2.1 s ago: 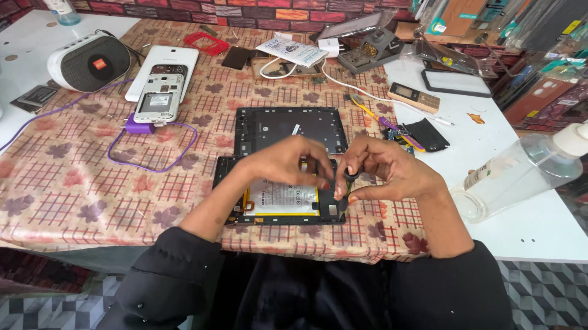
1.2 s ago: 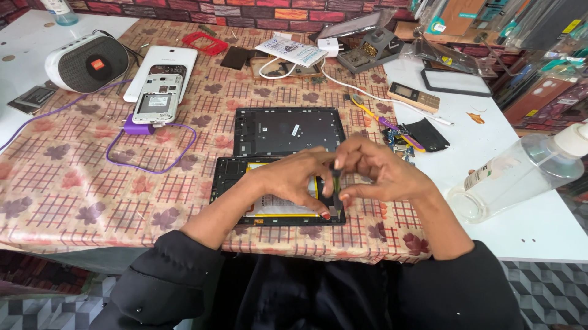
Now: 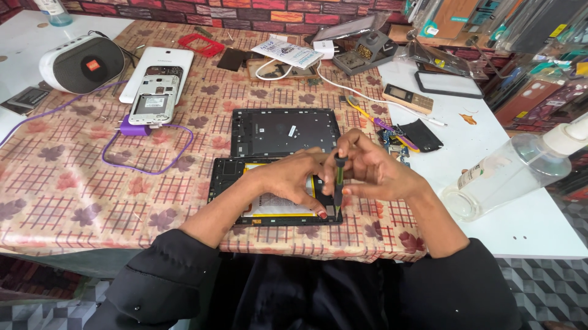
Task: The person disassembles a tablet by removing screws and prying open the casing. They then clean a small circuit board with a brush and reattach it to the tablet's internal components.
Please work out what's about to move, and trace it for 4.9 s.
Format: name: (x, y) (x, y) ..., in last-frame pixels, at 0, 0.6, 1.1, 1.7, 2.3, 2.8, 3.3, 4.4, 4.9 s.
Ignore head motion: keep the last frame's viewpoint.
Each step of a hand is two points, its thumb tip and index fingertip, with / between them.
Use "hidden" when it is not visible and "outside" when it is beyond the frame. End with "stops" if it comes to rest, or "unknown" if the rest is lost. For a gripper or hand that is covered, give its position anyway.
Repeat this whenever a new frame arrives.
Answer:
black and green screwdriver: (339, 182) (344, 178) (365, 149) (373, 127) (362, 132) (350, 141) stops
black plastic cover strip: (325, 194) (325, 194) (325, 194) (325, 194) (325, 194) (325, 194) (325, 194) (327, 189) (355, 118)
left hand: (319, 220)/(327, 195) (325, 227)/(330, 209) (325, 227)/(327, 218) (302, 134)/(301, 128) (319, 212)/(331, 166) (300, 138)/(301, 132) (298, 206)/(312, 156) (309, 198)/(317, 160) (321, 182)/(328, 157)
right hand: (344, 192)/(342, 157) (344, 193)/(346, 158) (365, 160)/(382, 118) (371, 121)/(393, 88) (362, 138)/(356, 125) (333, 205)/(333, 161) (328, 201)/(333, 166) (328, 164)/(330, 167) (379, 107)/(380, 97)

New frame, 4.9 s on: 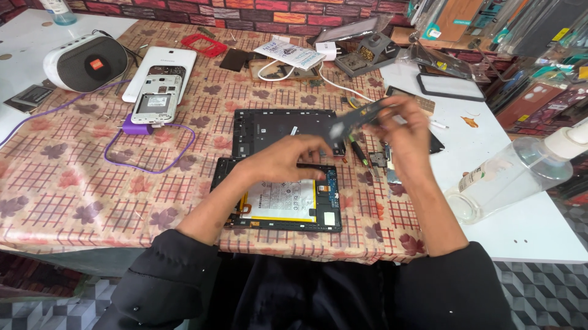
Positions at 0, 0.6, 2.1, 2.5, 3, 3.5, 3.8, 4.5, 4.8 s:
left hand: (322, 183)/(329, 159) (323, 198)/(333, 171) (319, 194)/(320, 181) (318, 192)/(319, 181) (317, 193)/(319, 177) (317, 195)/(316, 173) (317, 195)/(315, 173) (318, 194)/(320, 180) (319, 194)/(320, 182)
right hand: (381, 109)/(382, 100) (363, 136)/(362, 127) (336, 194)/(331, 187) (335, 194)/(329, 186) (344, 163)/(335, 160) (348, 170)/(329, 170) (343, 176)/(324, 166) (335, 204)/(333, 175) (337, 212)/(334, 173)

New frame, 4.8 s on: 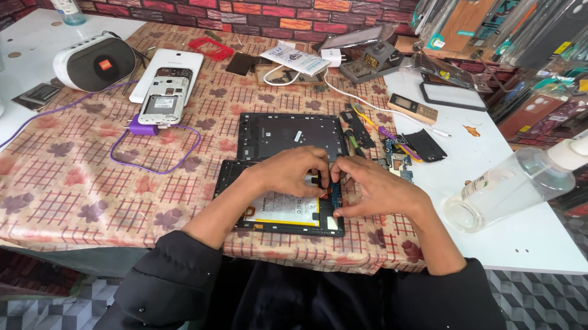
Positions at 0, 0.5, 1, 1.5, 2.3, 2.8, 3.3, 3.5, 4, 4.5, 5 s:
opened tablet with exposed battery: (278, 199) (277, 197) (276, 197) (277, 197) (277, 197) (277, 197) (277, 196) (276, 197) (276, 197) (272, 196) (260, 195)
small blue circuit board: (336, 192) (335, 194) (351, 149) (351, 155) (351, 155) (351, 155) (351, 155) (351, 155) (351, 161) (348, 163) (355, 168)
yellow and purple toothbrush: (384, 132) (384, 132) (384, 132) (384, 132) (384, 132) (384, 132) (389, 108) (365, 145) (360, 156) stops
left hand: (320, 198)/(322, 187) (318, 194)/(319, 181) (321, 179)/(319, 171) (303, 159)/(301, 157) (297, 161)/(290, 157) (317, 179)/(319, 167) (316, 177)/(319, 169) (311, 169)/(312, 166) (330, 204)/(338, 185) (327, 197)/(331, 186) (306, 186)/(315, 183)
right hand: (338, 216)/(336, 178) (337, 216)/(328, 182) (374, 140)/(372, 128) (370, 145)/(367, 138) (407, 137)/(403, 130) (378, 134)/(383, 122) (385, 118)/(391, 104) (354, 170)/(355, 155) (361, 174)/(355, 150) (354, 180)/(359, 146) (352, 189)/(354, 146)

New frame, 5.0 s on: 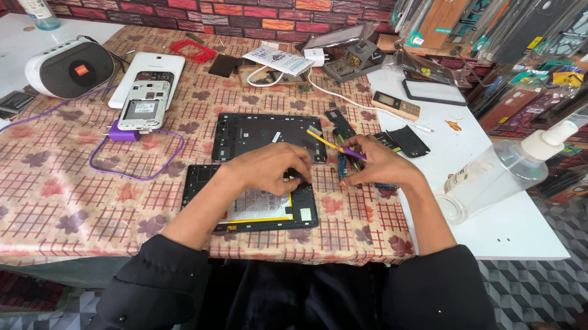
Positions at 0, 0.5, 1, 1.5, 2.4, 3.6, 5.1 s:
opened tablet with exposed battery: (249, 197) (250, 198) (250, 198) (250, 198) (250, 197) (252, 197) (225, 201)
small blue circuit board: (342, 166) (331, 187) (320, 187) (317, 184) (324, 193) (326, 164) (295, 202)
yellow and purple toothbrush: (345, 150) (337, 166) (361, 152) (361, 164) (336, 181) (366, 146) (354, 150)
left hand: (295, 186)/(303, 183) (312, 212)/(322, 191) (311, 207)/(315, 193) (312, 185)/(314, 167) (303, 202)/(317, 164) (313, 171)/(333, 154) (282, 201)/(290, 192)
right hand: (341, 187)/(341, 145) (346, 207)/(325, 163) (373, 167)/(363, 147) (373, 169)/(367, 159) (328, 205)/(330, 181) (344, 165)/(345, 157) (356, 161)/(348, 140)

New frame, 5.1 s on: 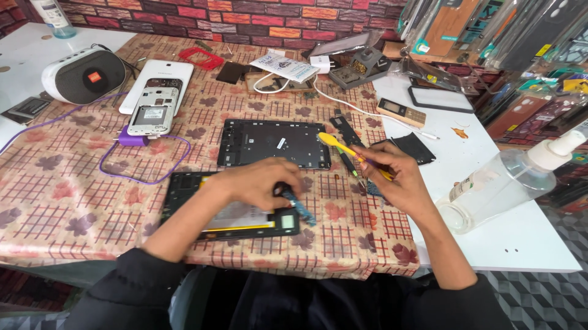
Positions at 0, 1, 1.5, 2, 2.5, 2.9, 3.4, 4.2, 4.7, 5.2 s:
opened tablet with exposed battery: (230, 205) (217, 205) stops
small blue circuit board: (300, 208) (320, 188) (320, 188) (319, 187) (317, 186) (317, 185) (315, 183) (319, 184) (323, 186) (324, 185)
yellow and purple toothbrush: (359, 157) (349, 188) (346, 184) (341, 185) (340, 186) (344, 187) (339, 187) (343, 189) (345, 183) (348, 177)
left hand: (286, 207)/(295, 198) (295, 187)/(301, 181) (296, 188)/(298, 184) (294, 185)/(297, 176) (277, 182)/(303, 178) (279, 184)/(305, 179) (279, 184)/(304, 179) (280, 182)/(305, 179) (293, 184)/(296, 180) (295, 182)/(300, 174)
right hand: (361, 168)/(354, 147) (360, 195)/(347, 183) (355, 194)/(341, 181) (348, 193)/(334, 182) (349, 195)/(335, 183) (349, 194)/(337, 183) (348, 196)/(334, 182) (349, 196)/(335, 186) (354, 191)/(339, 179) (355, 185)/(342, 172)

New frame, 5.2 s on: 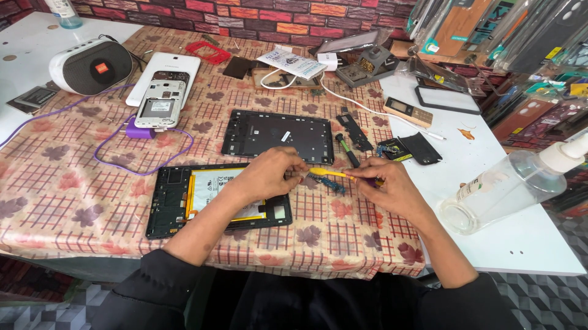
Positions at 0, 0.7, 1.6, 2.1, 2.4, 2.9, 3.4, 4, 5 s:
small blue circuit board: (327, 183) (329, 187) (321, 193) (320, 194) (319, 194) (319, 194) (318, 194) stops
yellow and purple toothbrush: (352, 176) (351, 181) (357, 187) (349, 183) (352, 183) (349, 181) (359, 189) (356, 190) (366, 195)
left hand: (299, 179)/(303, 171) (300, 178)/(309, 168) (299, 185)/(306, 180) (296, 180)/(303, 179) (295, 180)/(302, 179) (296, 180)/(303, 179) (296, 179)/(303, 180) (304, 189)/(312, 186) (301, 188)/(312, 187)
right hand: (359, 184)/(346, 170) (359, 189)/(345, 177) (364, 194)/(352, 184) (357, 190)/(345, 179) (358, 192)/(349, 181) (355, 189)/(345, 178) (363, 196)/(354, 186) (365, 197)/(356, 186) (378, 205)/(368, 193)

